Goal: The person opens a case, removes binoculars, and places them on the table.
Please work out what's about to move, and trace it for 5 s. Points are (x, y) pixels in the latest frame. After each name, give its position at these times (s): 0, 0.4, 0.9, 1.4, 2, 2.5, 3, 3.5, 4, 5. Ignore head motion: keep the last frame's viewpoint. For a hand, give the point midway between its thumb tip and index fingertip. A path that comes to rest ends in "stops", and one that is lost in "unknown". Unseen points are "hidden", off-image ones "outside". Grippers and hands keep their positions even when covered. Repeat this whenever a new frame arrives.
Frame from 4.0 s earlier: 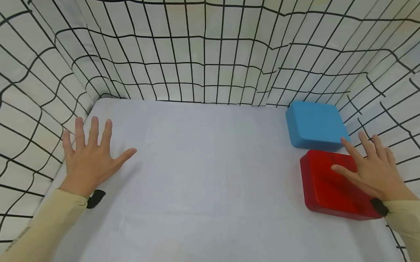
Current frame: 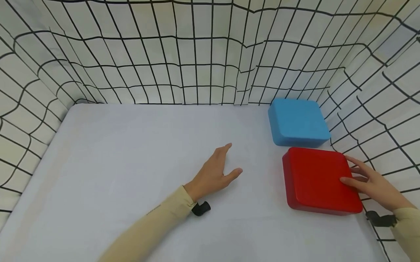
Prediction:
red case lid: (324, 179) (324, 179) (314, 178) (311, 179) (307, 178) (299, 177) (287, 175) (273, 173) (260, 171) (234, 167)
red case base: (322, 210) (322, 210) (313, 210) (309, 210) (306, 210) (297, 209) (285, 207) (272, 205) (258, 203) (234, 199)
left hand: (228, 157) (251, 164) (273, 171) (273, 174) (270, 175) (262, 173) (249, 171) (235, 168) (223, 164) (198, 161)
right hand: (335, 167) (335, 168) (328, 168) (325, 168) (322, 166) (315, 166) (303, 165) (289, 164) (276, 163) (251, 157)

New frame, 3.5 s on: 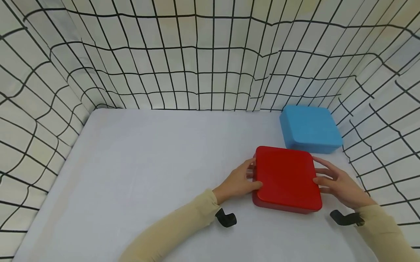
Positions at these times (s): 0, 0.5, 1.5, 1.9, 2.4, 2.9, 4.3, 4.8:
red case lid: (287, 177) (274, 174) (250, 171) (238, 168) (223, 165) (208, 162) (170, 155) (161, 153)
red case base: (286, 209) (273, 207) (249, 202) (238, 200) (223, 196) (207, 192) (168, 185) (159, 184)
left hand: (251, 171) (238, 167) (215, 163) (204, 161) (189, 159) (174, 157) (136, 151) (127, 150)
right hand: (304, 168) (291, 167) (266, 161) (254, 159) (240, 155) (224, 151) (189, 144) (180, 142)

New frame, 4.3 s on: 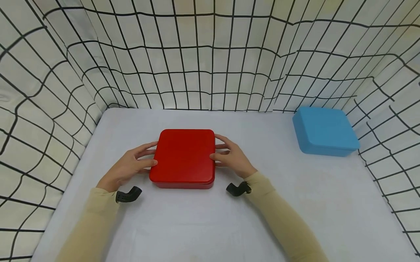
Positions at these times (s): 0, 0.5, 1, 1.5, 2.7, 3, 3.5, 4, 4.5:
red case lid: (184, 156) (175, 154) (168, 153) (165, 151) (162, 159) (161, 163) (160, 169) stops
red case base: (182, 186) (173, 185) (167, 182) (163, 181) (161, 190) (160, 195) (159, 202) stops
left hand: (151, 151) (141, 150) (136, 149) (132, 148) (128, 155) (127, 159) (126, 164) (125, 159) (127, 153)
right hand: (204, 144) (194, 143) (190, 142) (185, 142) (183, 148) (183, 151) (183, 156) (187, 155) (188, 154)

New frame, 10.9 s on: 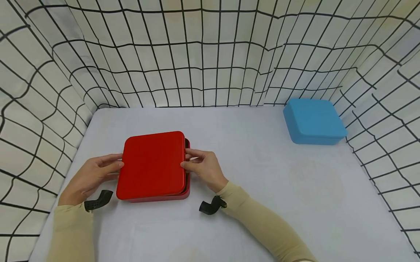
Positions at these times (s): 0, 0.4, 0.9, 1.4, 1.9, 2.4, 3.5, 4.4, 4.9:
red case lid: (152, 164) (151, 165) (154, 164) (156, 164) (155, 164) (155, 162) (155, 153) (155, 145) (157, 138)
left hand: (117, 159) (116, 159) (117, 157) (118, 158) (116, 160) (116, 157) (115, 149) (115, 140) (118, 134)
right hand: (176, 156) (175, 156) (179, 154) (180, 154) (179, 153) (180, 149) (179, 143) (180, 136) (181, 130)

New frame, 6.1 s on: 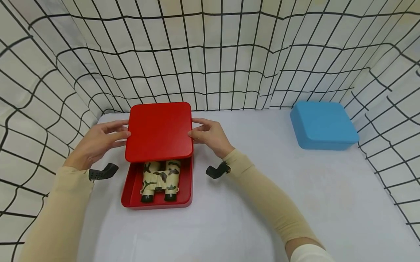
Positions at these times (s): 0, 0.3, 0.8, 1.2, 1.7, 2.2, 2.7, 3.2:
red case lid: (159, 132) (159, 130) (160, 126) (161, 123) (163, 122) (166, 122) stops
left hand: (124, 127) (125, 125) (126, 121) (128, 118) (131, 117) (134, 117) (137, 118) (138, 117)
right hand: (183, 125) (182, 123) (182, 120) (183, 118) (184, 117) (185, 118) stops

